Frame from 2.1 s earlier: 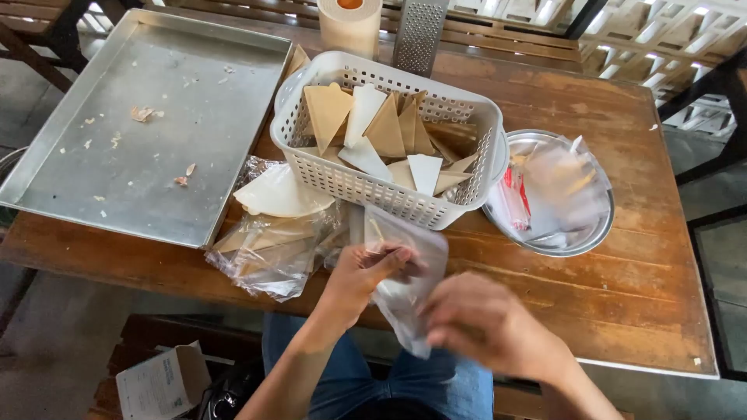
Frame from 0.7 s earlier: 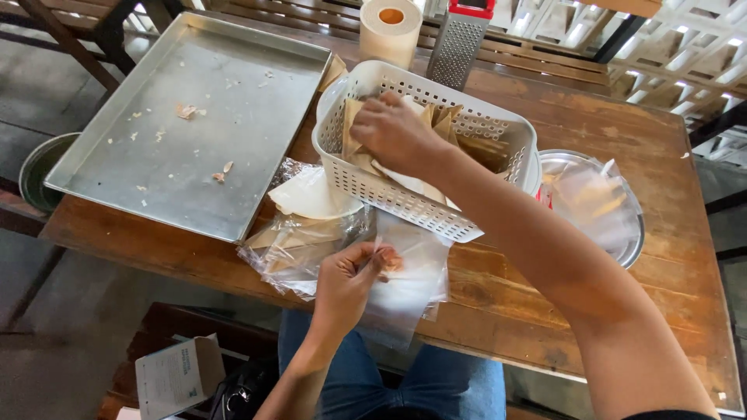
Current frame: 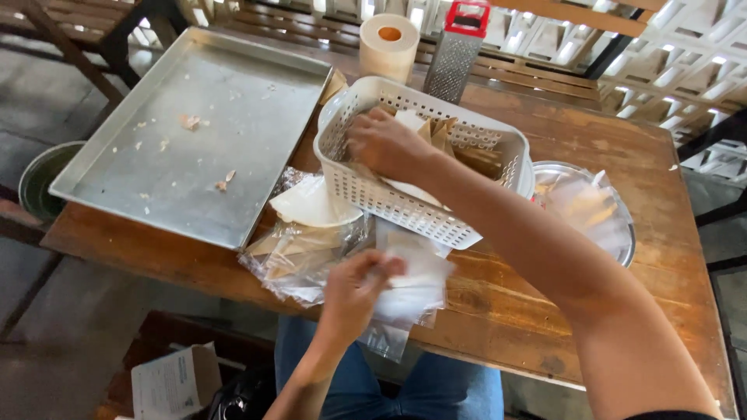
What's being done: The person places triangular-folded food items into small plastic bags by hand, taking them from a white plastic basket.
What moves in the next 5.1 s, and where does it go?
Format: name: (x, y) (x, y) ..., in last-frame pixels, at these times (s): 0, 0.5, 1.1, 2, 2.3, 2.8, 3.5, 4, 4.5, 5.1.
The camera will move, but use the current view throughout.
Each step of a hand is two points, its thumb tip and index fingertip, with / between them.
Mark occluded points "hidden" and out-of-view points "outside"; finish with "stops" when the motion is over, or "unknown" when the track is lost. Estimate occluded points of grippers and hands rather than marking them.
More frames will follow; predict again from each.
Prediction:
clear plastic bag: (409, 278) (437, 280) (439, 249) (446, 244) (444, 245) (433, 250) (433, 243) (436, 242) (434, 239) (430, 249)
tan folded triangle: (360, 163) (403, 111) (416, 174) (499, 151) (499, 148) (461, 188) (451, 202) (439, 226) (435, 223) (432, 246)
left hand: (400, 262)/(400, 269) (452, 248)/(448, 255) (427, 215)/(429, 219) (434, 230)/(437, 224) (435, 231)/(439, 225) (422, 227)/(425, 221) (432, 231)/(428, 215) (427, 229)/(417, 211) (422, 225)/(413, 206) (424, 222)/(420, 214)
right hand: (355, 153)/(356, 151) (415, 91)/(412, 73) (438, 185)/(435, 158) (482, 179)/(508, 140) (485, 171)/(501, 150) (460, 198)/(461, 185) (464, 190)/(462, 191) (458, 209)/(446, 208) (455, 209)/(442, 199) (438, 243)/(424, 229)

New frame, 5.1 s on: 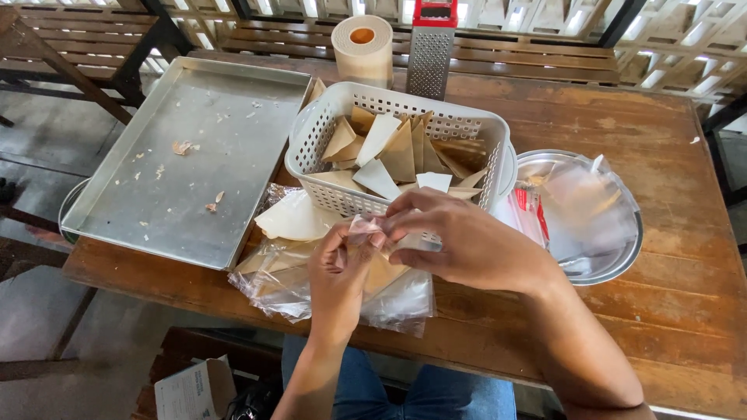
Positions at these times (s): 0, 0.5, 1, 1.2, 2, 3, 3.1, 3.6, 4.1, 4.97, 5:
clear plastic bag: (388, 268) (420, 226) (408, 249) (404, 249) (399, 259) (396, 259) (397, 259) (389, 268) (383, 286) (391, 288) (391, 286)
tan folded triangle: (381, 268) (401, 226) (392, 237) (388, 239) (387, 269) (383, 290) (382, 291) (375, 296) (362, 315) (377, 294) (378, 292)
left hand: (380, 240)/(381, 231) (413, 276)/(405, 256) (415, 263)/(415, 260) (410, 255)/(413, 258) (402, 241)/(399, 245) (405, 265)/(403, 251) (406, 270)/(406, 260) (385, 270)/(385, 261) (376, 287)/(376, 278) (391, 273)/(379, 245) (393, 272)/(380, 243)
right hand: (390, 263)/(380, 248) (424, 200)/(432, 190) (411, 218)/(407, 211) (411, 221)/(404, 221) (403, 235)/(390, 233) (418, 235)/(406, 225) (417, 222)/(418, 231) (418, 237)/(405, 224) (420, 205)/(428, 209) (431, 201)/(426, 197) (432, 200)/(426, 197)

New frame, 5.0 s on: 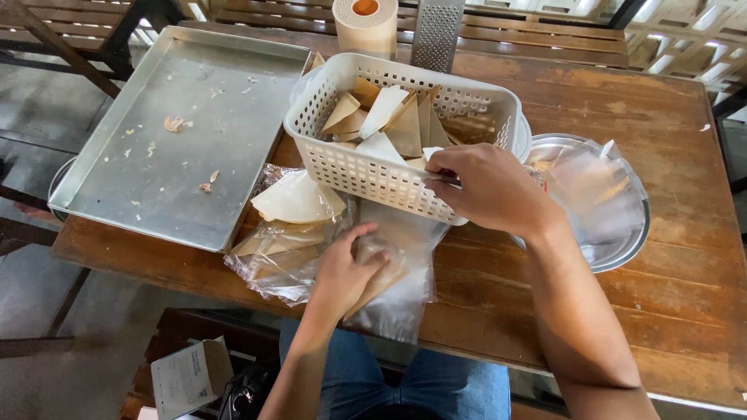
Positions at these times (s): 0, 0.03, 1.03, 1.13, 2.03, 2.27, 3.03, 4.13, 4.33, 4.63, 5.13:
clear plastic bag: (391, 274) (391, 272) (398, 258) stops
tan folded triangle: (377, 280) (377, 277) (401, 236) stops
left hand: (392, 259)/(379, 230) (393, 257)/(380, 228) (401, 241)/(384, 224) (403, 246)/(387, 230) (404, 250)/(392, 235) (404, 251)/(392, 237) (404, 251)/(392, 237) (543, 279)/(549, 241) (546, 264)/(553, 224) (553, 268)/(547, 225) (527, 265)/(540, 228)
right hand: (436, 186)/(430, 181) (437, 185)/(430, 181) (529, 156)/(532, 173) (522, 174)/(530, 178) (539, 181)/(532, 182) (527, 189)/(533, 175) (536, 181)/(536, 169) (529, 185)/(534, 176) (534, 186)/(531, 180) (542, 184)/(542, 168) (536, 171)/(545, 182)

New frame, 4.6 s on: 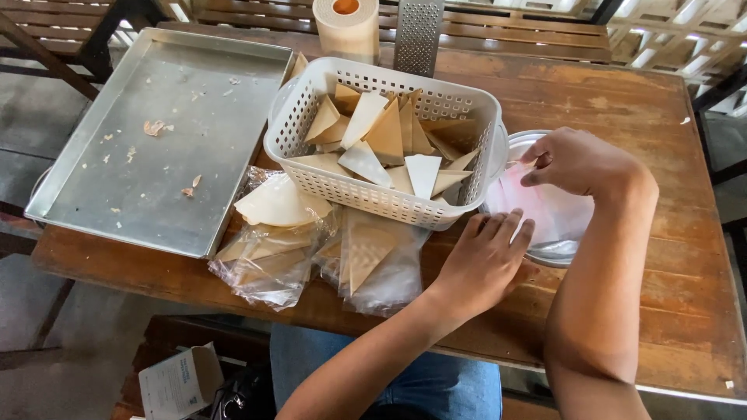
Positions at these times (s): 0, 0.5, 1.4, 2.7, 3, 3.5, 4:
clear plastic bag: hidden (550, 203) (558, 199) (407, 230) (406, 248) (413, 267) (397, 265)
left hand: (537, 266)/(530, 223) (512, 263)/(523, 226) (526, 275)/(517, 226) (392, 212)/(418, 212) (405, 242)/(418, 245) (403, 241)/(414, 243) (390, 257)/(394, 257)
right hand: (525, 182)/(525, 166) (518, 169)/(527, 180) (540, 139)/(565, 161) (378, 372)/(391, 343) (398, 246)/(384, 173) (418, 216)/(420, 218) (434, 160)/(428, 158)

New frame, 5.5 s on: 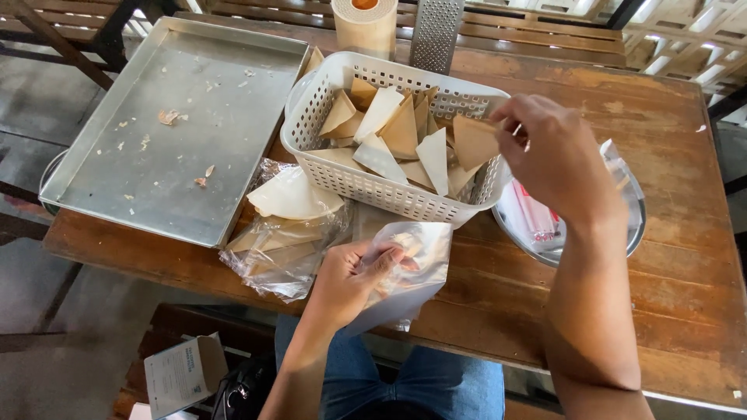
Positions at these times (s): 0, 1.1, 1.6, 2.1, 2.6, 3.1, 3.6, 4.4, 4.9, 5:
clear plastic bag: (403, 274) (390, 265) (390, 263) (392, 266) (390, 265) (392, 270) (388, 268) (407, 223) (418, 214) (419, 217)
tan folded triangle: (475, 141) (449, 129) (413, 161) (391, 177) (383, 184) (381, 215) (375, 249) (396, 230) (407, 242) (405, 243)
left hand: (400, 254)/(410, 256) (392, 248)/(399, 241) (389, 249)/(393, 241) (390, 249)/(396, 238) (384, 246)/(393, 236) (399, 243)/(397, 247) (393, 241)/(394, 245) (405, 269)/(405, 234) (412, 273)/(409, 236) (409, 270)/(409, 245)
right hand: (499, 129)/(491, 121) (450, 166)/(437, 165) (422, 190)/(416, 184) (402, 199)/(393, 186) (394, 211)/(379, 189) (407, 192)/(389, 181) (392, 227)/(383, 226) (422, 189)/(421, 178) (442, 182)/(443, 171) (441, 177)/(444, 156)

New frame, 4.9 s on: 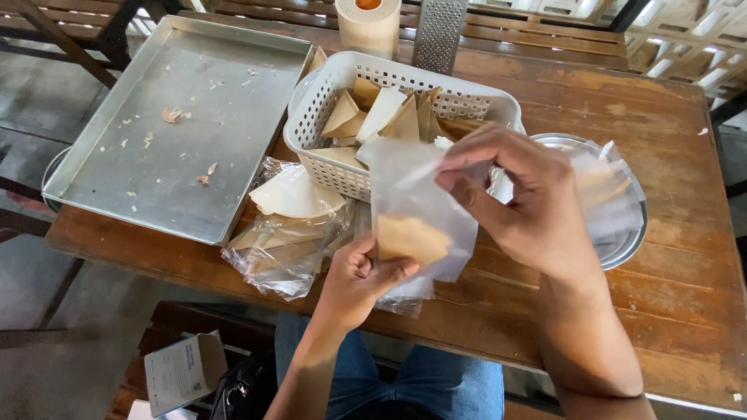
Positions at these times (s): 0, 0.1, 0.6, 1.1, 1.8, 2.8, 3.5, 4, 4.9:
clear plastic bag: (420, 212) (421, 216) (409, 231) (339, 247) (372, 265) (380, 248) (392, 246) stops
tan folded triangle: (409, 240) (407, 242) (402, 258) (323, 277) (354, 277) (377, 242) (387, 233) (387, 233) hidden
clear plastic bag: hidden hidden hidden hidden hidden hidden (546, 210) (560, 205) (459, 220)
left hand: (413, 272)/(411, 234) (410, 269)/(410, 244) (394, 254)/(371, 278) (321, 269)/(327, 261) (351, 263)/(350, 253) (361, 241)/(341, 223) (374, 243)/(359, 232) (390, 252)/(387, 252) (363, 244)/(399, 223)
right hand: (444, 181)/(445, 169) (443, 176)/(447, 154) (440, 183)/(447, 141) (432, 187)/(428, 178) (433, 180)/(417, 179) (479, 169)/(464, 163) (532, 182)/(536, 200) (543, 156)/(557, 164) (379, 290)/(384, 294)

